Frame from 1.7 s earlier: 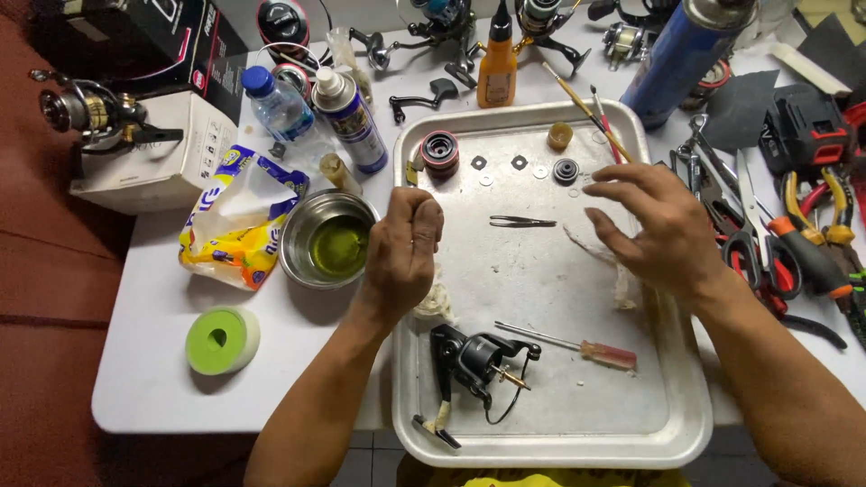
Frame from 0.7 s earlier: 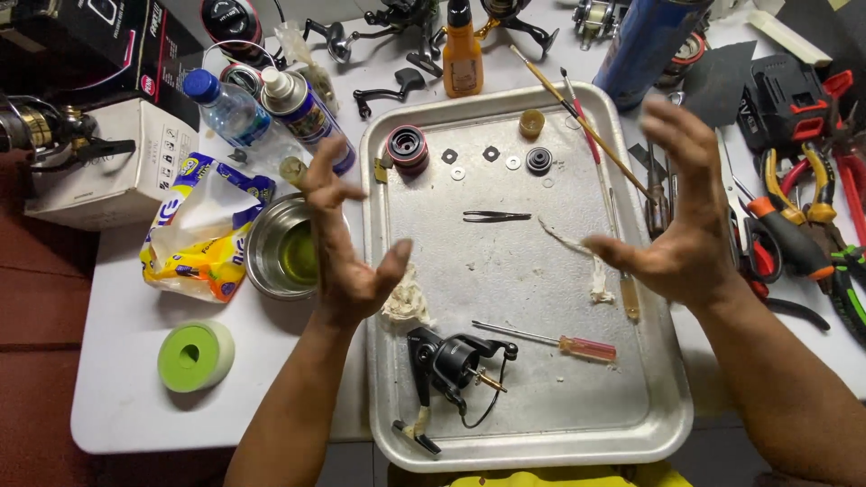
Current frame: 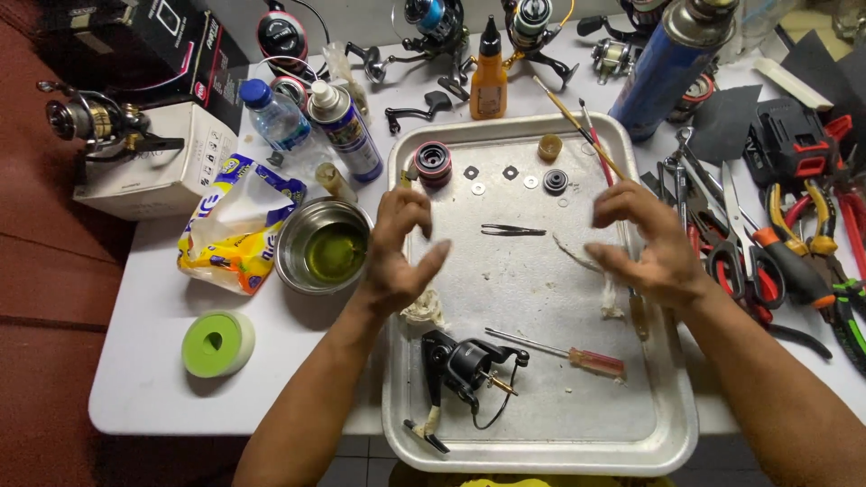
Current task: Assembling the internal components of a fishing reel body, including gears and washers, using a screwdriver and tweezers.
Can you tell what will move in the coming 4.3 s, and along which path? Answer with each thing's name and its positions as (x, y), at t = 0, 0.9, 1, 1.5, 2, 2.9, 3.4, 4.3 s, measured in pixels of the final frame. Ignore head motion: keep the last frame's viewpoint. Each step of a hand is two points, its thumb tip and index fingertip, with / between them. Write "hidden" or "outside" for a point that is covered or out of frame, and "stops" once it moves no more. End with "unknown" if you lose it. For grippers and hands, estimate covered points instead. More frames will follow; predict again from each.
black fishing reel body: (464, 368) (444, 366) (444, 366) (462, 331) (481, 284) (440, 242) (439, 246) (446, 240)
left hand: (447, 239)/(423, 242) (474, 264)/(475, 248) (478, 268)/(476, 252) (472, 263)/(501, 251) (488, 284)/(517, 247) (401, 215)/(455, 226) (404, 219)/(453, 209) (447, 241)/(447, 194)
right hand: (590, 248)/(593, 227) (480, 390)/(450, 344) (482, 382)/(461, 342) (494, 360)/(472, 298) (493, 261)/(476, 238) (726, 121)/(708, 126) (710, 157)/(731, 175) (682, 192)/(708, 204)

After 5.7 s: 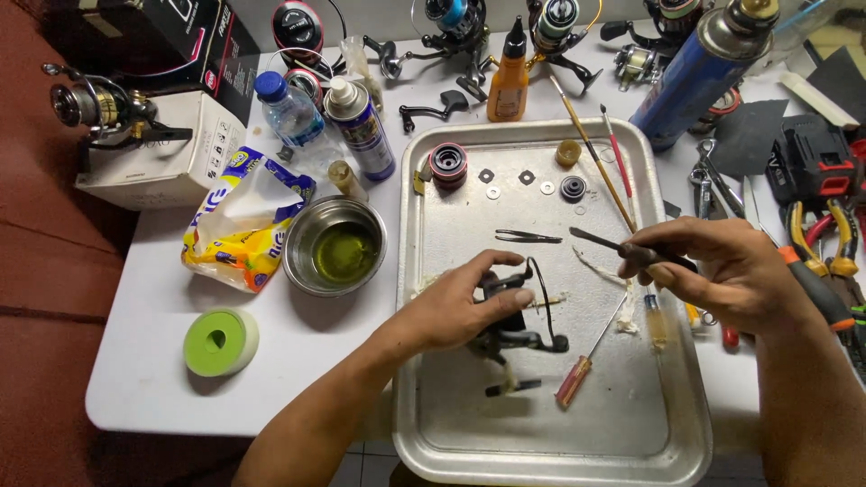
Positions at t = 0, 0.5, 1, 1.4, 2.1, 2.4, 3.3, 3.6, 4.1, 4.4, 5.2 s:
black fishing reel body: (506, 318) (514, 350) (510, 358) (501, 349) stops
dark-handled screwdriver: (633, 252) (618, 250) (601, 254) (595, 254) (578, 265) (574, 287) (604, 264) (575, 270) (569, 272) (558, 273) (585, 266)
crumpled white cloth: (426, 285) (426, 285) (426, 285) (439, 310) (509, 263) (509, 283) (495, 250) (502, 253) (454, 219) (494, 246) (456, 277)
left hand: (527, 295)/(519, 261) (546, 336)/(527, 320) (536, 344)/(533, 312) (442, 320)/(445, 282) (500, 273)/(500, 255) (502, 287)/(497, 284) (485, 260)/(480, 233) (487, 265)/(488, 256) (444, 225)/(440, 214) (481, 255)/(483, 249) (453, 275)/(463, 271)
right hand: (654, 273)/(627, 244) (637, 272)/(615, 246) (620, 272)/(597, 247) (616, 272)/(596, 249) (589, 284)/(575, 256) (589, 294)/(565, 285) (631, 280)/(607, 253) (584, 286)/(573, 258) (584, 277)/(570, 258) (572, 280)/(559, 265) (608, 282)/(593, 255)

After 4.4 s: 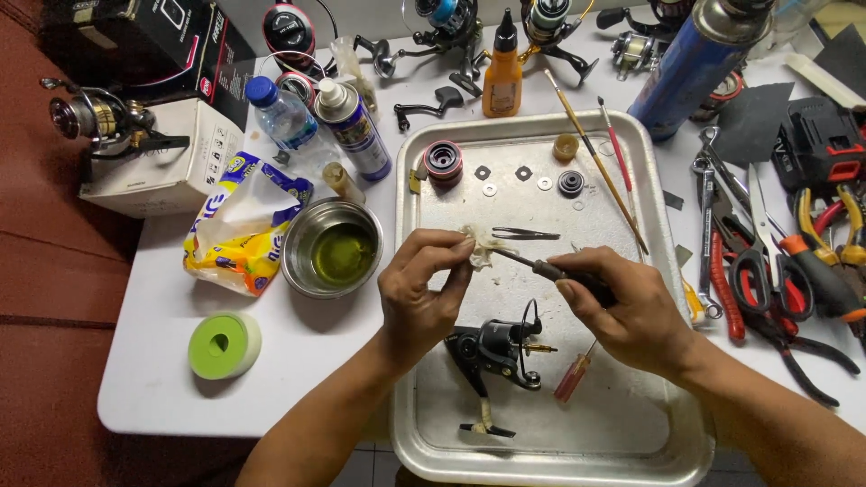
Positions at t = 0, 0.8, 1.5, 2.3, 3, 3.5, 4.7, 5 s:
black fishing reel body: (495, 348) (495, 348) (495, 348) (497, 348) (492, 284) (460, 258) (435, 251) (463, 289)
dark-handled screwdriver: (549, 271) (576, 262) (552, 278) (595, 267) (638, 241) (611, 240) (543, 295) (519, 327)
crumpled white cloth: (479, 246) (447, 276) (490, 274) hidden hidden (410, 292) stops
left hand: (471, 254)/(471, 249) (447, 275)/(457, 270) (487, 267)/(492, 256) (496, 380)/(521, 294) (498, 317)/(521, 266) (439, 233)/(473, 227) (469, 274)/(431, 228) (508, 303)/(470, 264)
right hand: (564, 277)/(550, 262) (600, 278)/(584, 251) (562, 285)/(550, 267) (623, 261)/(594, 261) (671, 242)/(638, 234) (632, 260)/(614, 237) (555, 309)/(536, 288) (539, 330)/(523, 315)

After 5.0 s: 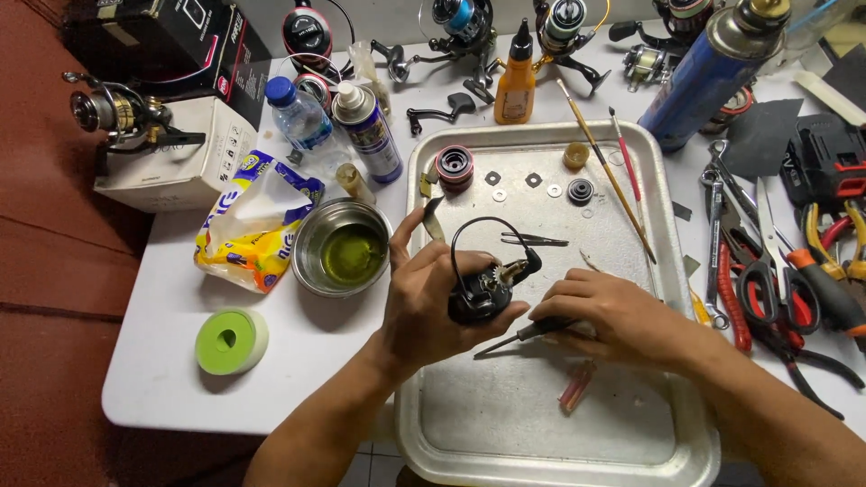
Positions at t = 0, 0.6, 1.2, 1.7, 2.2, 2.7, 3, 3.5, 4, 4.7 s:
black fishing reel body: (479, 291) (483, 288) (467, 280) (486, 304) (509, 290) (476, 266) (469, 265) (503, 296) (505, 288) (453, 263)
dark-handled screwdriver: (530, 331) (532, 332) (620, 234) (592, 274) (620, 249) (621, 260) (617, 266) (629, 243) (640, 234) (586, 254)
left hand: (523, 305)/(488, 266) (526, 309)/(500, 259) (431, 242)/(476, 243) (434, 257)/(500, 270) (486, 291)/(519, 232) (508, 311)/(464, 225) (505, 301)/(455, 226) (477, 331)/(515, 221) (482, 272)/(519, 223) (427, 246)/(457, 210)
right hand: (550, 335)/(534, 320) (545, 337)/(527, 319) (642, 245)/(617, 239) (569, 304)/(562, 297) (586, 263)/(574, 266) (608, 286)/(589, 261) (602, 286)/(588, 262) (591, 276)/(602, 271) (591, 264)/(608, 267) (579, 276)/(578, 270)

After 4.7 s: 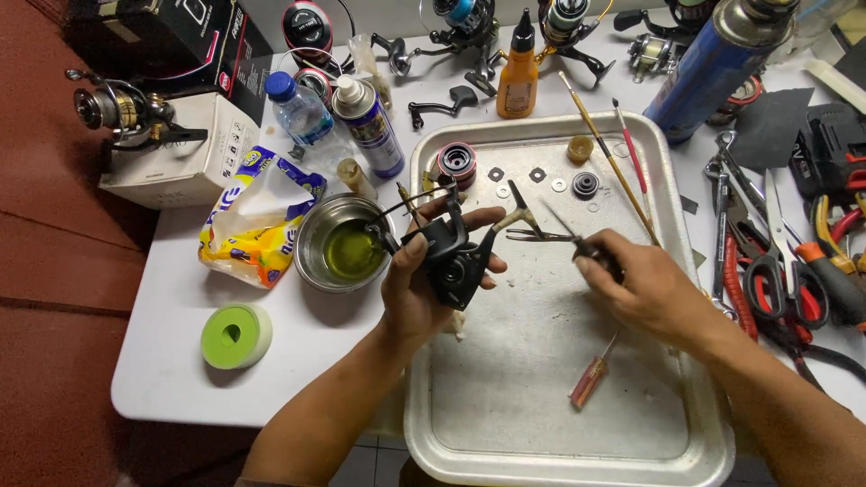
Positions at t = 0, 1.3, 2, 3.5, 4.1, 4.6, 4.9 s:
black fishing reel body: (451, 257) (465, 258) (492, 263) (425, 224) (456, 240) stops
dark-handled screwdriver: (586, 248) hidden hidden (445, 310) stops
large orange and black screwdriver: (812, 254) (812, 254) (812, 254) (812, 254) (837, 249) (779, 215) (554, 245)
left hand: (424, 241)/(455, 204) (448, 238)/(474, 209) (495, 253)/(509, 231) (394, 217)/(423, 179) (429, 227)/(458, 189) (426, 226)/(474, 193) (414, 217)/(471, 206)
right hand: (579, 269)/(579, 263) (636, 257)/(626, 223) (706, 265)/(723, 248) (840, 194)/(858, 192) (821, 260)/outside (754, 251)/(752, 220) (613, 274)/(598, 243)

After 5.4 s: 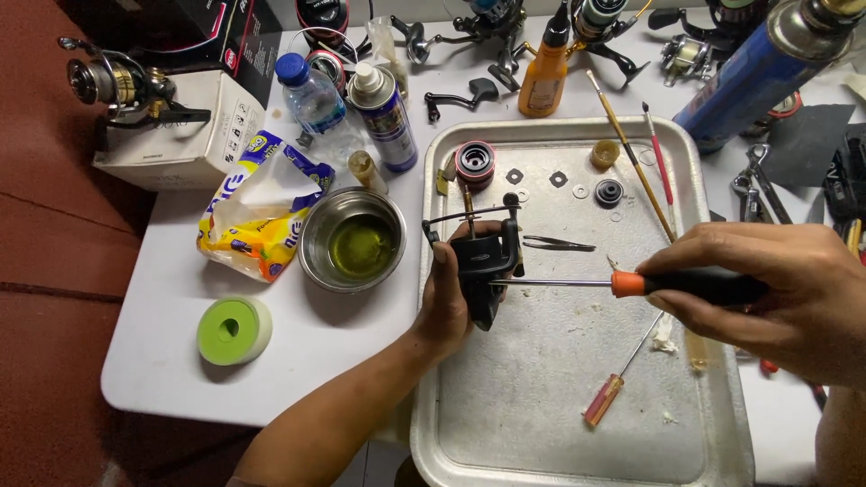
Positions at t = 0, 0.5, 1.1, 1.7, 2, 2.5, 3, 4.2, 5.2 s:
black fishing reel body: (482, 266) (477, 266) (476, 267) (427, 213) (419, 212) (419, 216) (423, 217) (427, 216) (431, 216)
large orange and black screwdriver: (629, 284) (619, 293) (617, 293) (642, 263) (625, 268) (614, 275) (614, 281) stops
left hand: (438, 246)/(502, 232) (435, 241)/(496, 243) (446, 239)/(494, 244) (453, 224)/(464, 206) (453, 229)/(450, 203) (456, 228)/(436, 203) (462, 228)/(441, 206) (466, 227)/(447, 207) (473, 232)/(455, 206)
right hand: (658, 307)/(640, 273) (640, 319)/(615, 281) (630, 318)/(609, 292) (666, 288)/(643, 239) (645, 296)/(625, 256) (636, 308)/(610, 267) (636, 314)/(610, 272) (641, 301)/(611, 271) (641, 307)/(609, 281)

